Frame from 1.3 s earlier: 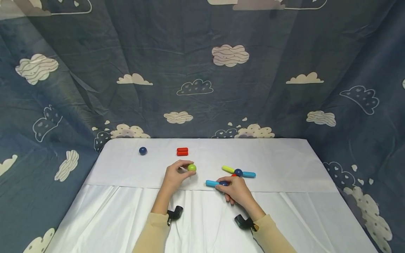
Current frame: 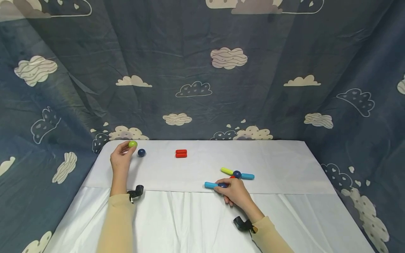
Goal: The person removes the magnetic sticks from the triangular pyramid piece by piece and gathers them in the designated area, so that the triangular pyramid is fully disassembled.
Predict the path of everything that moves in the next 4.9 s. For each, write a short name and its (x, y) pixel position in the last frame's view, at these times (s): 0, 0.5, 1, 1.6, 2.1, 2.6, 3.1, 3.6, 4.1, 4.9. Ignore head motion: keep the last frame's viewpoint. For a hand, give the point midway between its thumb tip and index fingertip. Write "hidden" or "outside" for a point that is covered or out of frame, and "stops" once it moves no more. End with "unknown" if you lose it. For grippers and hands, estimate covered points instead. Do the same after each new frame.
left hand: (140, 143) (137, 149) (138, 150) (139, 151) (139, 150) (136, 151) (152, 150) (200, 169) (215, 183) (213, 184)

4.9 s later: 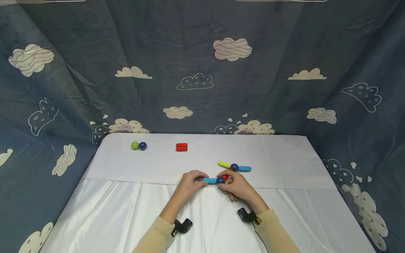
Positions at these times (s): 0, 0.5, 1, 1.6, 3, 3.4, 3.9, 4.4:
light blue magnetic stick: (209, 181) (209, 180) (200, 164) (181, 145) (181, 152) stops
left hand: (214, 179) (213, 178) (203, 163) (185, 145) (183, 152) (183, 152) (184, 152) (201, 162)

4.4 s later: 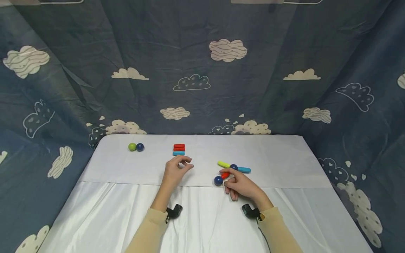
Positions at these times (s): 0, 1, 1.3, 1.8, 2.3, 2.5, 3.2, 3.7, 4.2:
dark blue magnetic ball: (218, 181) (211, 179) (210, 180) (210, 180) (201, 169) (186, 159) (151, 148) stops
light blue magnetic stick: (244, 170) (244, 181) stops
left hand: (198, 162) (218, 179) (218, 179) (218, 180) (208, 168) (192, 157) (158, 148) (155, 149) (154, 149)

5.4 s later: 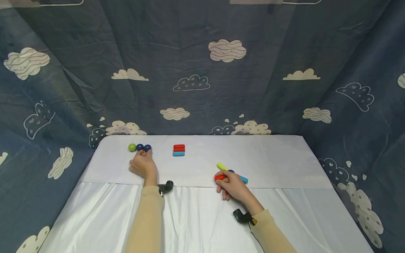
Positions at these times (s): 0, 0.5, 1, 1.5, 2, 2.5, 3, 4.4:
yellow-green magnetic stick: (222, 167) (222, 167) (222, 167) (214, 171) (209, 174) (208, 175) stops
light blue magnetic stick: (243, 179) (243, 179) (243, 179) (236, 179) (231, 179) (229, 178) (225, 168) (220, 167)
dark blue magnetic ball: (231, 171) (231, 171) (231, 171) (224, 174) (220, 177) (218, 177) (218, 173) (218, 177)
red magnetic stick: (220, 177) (221, 177) (220, 177) (216, 182) (212, 186) (211, 187) (217, 184) (223, 189)
left hand: (153, 149) (152, 149) (170, 149) (208, 168) (211, 173) (210, 172) (211, 174) (211, 176)
right hand: (221, 178) (221, 178) (220, 179) (216, 185) (213, 189) (212, 189) (221, 172) (222, 176)

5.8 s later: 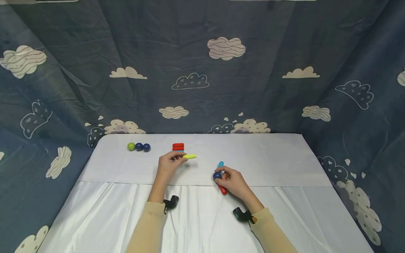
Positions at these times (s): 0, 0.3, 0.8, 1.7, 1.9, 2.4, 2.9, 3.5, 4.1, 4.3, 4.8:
yellow-green magnetic stick: (189, 157) (181, 154) (178, 155) stops
light blue magnetic stick: (220, 166) (220, 166) (220, 166) (220, 165) (220, 166) (215, 167) (211, 169) (201, 174) (201, 174) (201, 173) (197, 167)
dark blue magnetic ball: (217, 176) (217, 175) (217, 176) (217, 176) (217, 176) (214, 177) (212, 179) (208, 182) (210, 181) (210, 180) (212, 178)
red magnetic stick: (222, 188) (223, 189) (223, 189) (223, 189) (223, 189) (220, 189) (220, 190) (217, 181) (220, 181) stops
left hand: (193, 156) (184, 154) (180, 154) (180, 155) (181, 155) (198, 165) (205, 169) (207, 171) (207, 172) (206, 172) (201, 166)

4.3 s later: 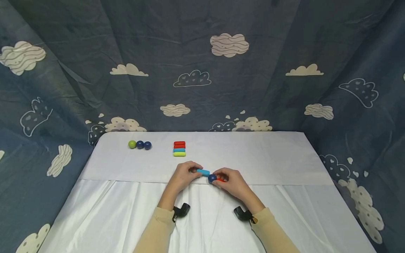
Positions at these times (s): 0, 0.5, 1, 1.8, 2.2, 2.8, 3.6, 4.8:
light blue magnetic stick: (202, 171) (199, 166) (182, 158) stops
dark blue magnetic ball: (212, 179) (213, 176) (214, 176) (214, 176) (213, 176) (212, 177) (206, 171) (205, 170)
red magnetic stick: (221, 179) (222, 177) (223, 176) (223, 176) (222, 177) (221, 177) (217, 175) (219, 171)
left hand: (208, 171) (203, 165) (186, 157) (182, 156) (201, 162) (219, 176) (214, 170) (213, 170)
right hand: (219, 178) (220, 176) (221, 176) (221, 175) (220, 176) (220, 177) (223, 175) (226, 172)

